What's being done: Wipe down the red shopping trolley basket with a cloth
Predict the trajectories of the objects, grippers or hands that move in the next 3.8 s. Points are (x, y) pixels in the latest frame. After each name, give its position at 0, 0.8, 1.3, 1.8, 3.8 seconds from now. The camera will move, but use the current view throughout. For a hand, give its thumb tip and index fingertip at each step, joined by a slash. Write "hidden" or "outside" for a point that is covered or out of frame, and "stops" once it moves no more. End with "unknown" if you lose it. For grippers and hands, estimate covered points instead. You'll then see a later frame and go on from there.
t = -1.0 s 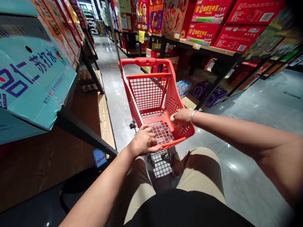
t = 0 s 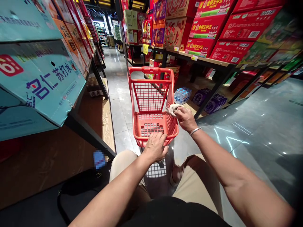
off-white cleaning cloth: (172, 110) (163, 106) (155, 125) (166, 102) (169, 123)
left hand: (166, 146)/(167, 138) (160, 146)/(159, 136) (156, 143)/(154, 141) (155, 137)/(154, 139) (155, 139)/(152, 141)
right hand: (177, 117)/(172, 117) (168, 110)/(164, 109) (159, 140)/(152, 136) (163, 106)/(164, 106) (164, 128)/(168, 119)

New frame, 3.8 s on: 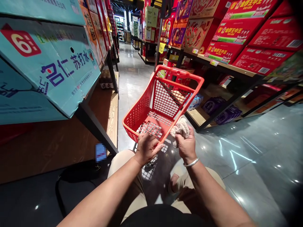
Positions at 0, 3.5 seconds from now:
red shopping trolley: (160, 108) (177, 110)
off-white cleaning cloth: (180, 129) (163, 124)
left hand: (163, 144)/(159, 146) (168, 133)/(163, 134)
right hand: (174, 134)/(179, 125) (172, 126)/(165, 127)

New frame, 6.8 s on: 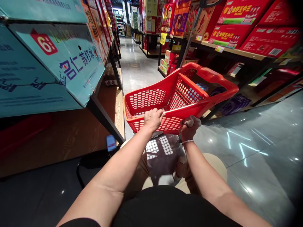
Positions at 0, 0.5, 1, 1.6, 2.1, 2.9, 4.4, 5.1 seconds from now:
off-white cleaning cloth: hidden (179, 132) (182, 129) (171, 109) (226, 96) (196, 114) hidden (232, 104)
left hand: (164, 114)/(161, 115) (165, 115)/(162, 115) (164, 115)/(161, 116) (164, 116)/(161, 117) (167, 113)/(161, 116) (184, 109)/(182, 110) (185, 110)/(184, 107) (182, 111)/(179, 111)

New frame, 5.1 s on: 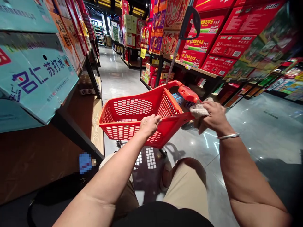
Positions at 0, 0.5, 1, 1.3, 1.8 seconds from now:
off-white cleaning cloth: (199, 112) (171, 119) (178, 121) (184, 123) (190, 118)
left hand: (162, 120)/(160, 120) (161, 120)/(156, 122) (159, 122)/(156, 119) (174, 128)/(175, 116) (170, 122)/(170, 118)
right hand: (199, 116)/(196, 109) (178, 126)/(169, 114) unknown

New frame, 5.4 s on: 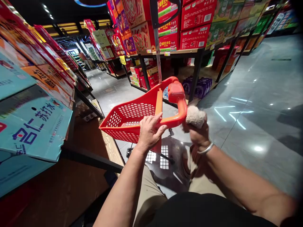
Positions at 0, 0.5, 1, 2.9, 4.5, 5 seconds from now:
red shopping trolley: (149, 116) (148, 115) (145, 113) (141, 114) (135, 115) (136, 115)
off-white cleaning cloth: (195, 117) (173, 133) (156, 145) (163, 100) (159, 89) (162, 89)
left hand: (165, 125)/(163, 116) (168, 124)/(163, 120) (160, 122)/(158, 119) (163, 121)/(158, 118) (154, 115)/(152, 111) (164, 118)/(152, 118)

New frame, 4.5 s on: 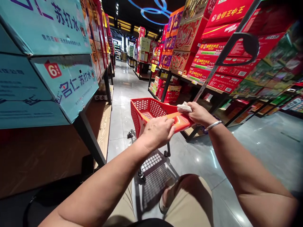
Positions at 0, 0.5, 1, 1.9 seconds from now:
off-white cleaning cloth: (184, 108) (187, 109) (190, 110) (202, 119)
left hand: (174, 127)/(172, 123) (181, 135)/(168, 129) (169, 133)/(161, 124) (173, 132)/(166, 114)

